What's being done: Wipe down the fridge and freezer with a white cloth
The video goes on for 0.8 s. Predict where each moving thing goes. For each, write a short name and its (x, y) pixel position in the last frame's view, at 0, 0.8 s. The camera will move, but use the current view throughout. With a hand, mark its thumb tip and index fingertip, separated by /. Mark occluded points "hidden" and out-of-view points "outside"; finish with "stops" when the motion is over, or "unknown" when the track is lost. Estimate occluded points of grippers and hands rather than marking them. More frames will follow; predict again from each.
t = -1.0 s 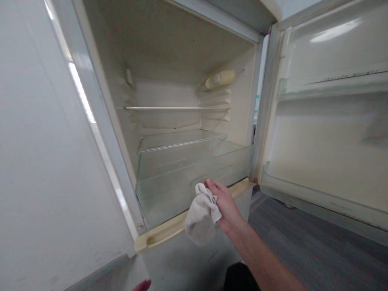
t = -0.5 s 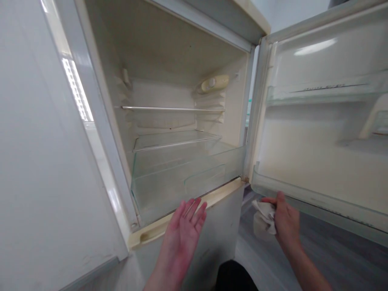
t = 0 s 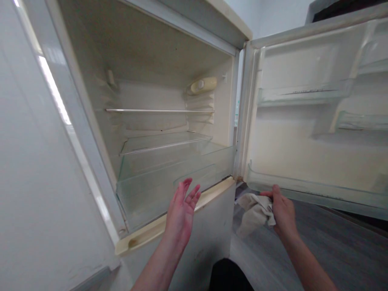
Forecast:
white cloth: (255, 213) (267, 213)
clear plastic fridge drawer: (175, 172) (180, 196)
fridge door with clear shelves: (318, 129) (318, 116)
left hand: (182, 182)/(188, 181) (207, 207)/(205, 202)
right hand: (273, 184)/(261, 195) (275, 179)/(270, 191)

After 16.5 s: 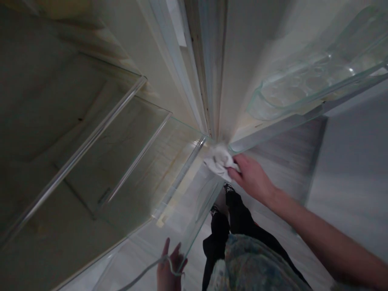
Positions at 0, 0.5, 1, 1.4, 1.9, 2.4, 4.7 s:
white cloth: (219, 161) (214, 185) (181, 164) (168, 155) (158, 158) hidden (178, 155)
clear plastic fridge drawer: hidden (168, 187) (146, 159) (131, 156) (110, 141) stops
right hand: (229, 167)/(230, 165) (214, 190)/(211, 186) (181, 167)/(181, 161) (168, 157)/(170, 153) (158, 157)/(154, 157) (187, 163)/(185, 168) (196, 206)/(196, 213)

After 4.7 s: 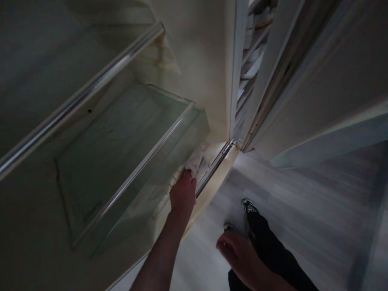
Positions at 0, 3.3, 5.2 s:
white cloth: (196, 162) hidden (356, 170)

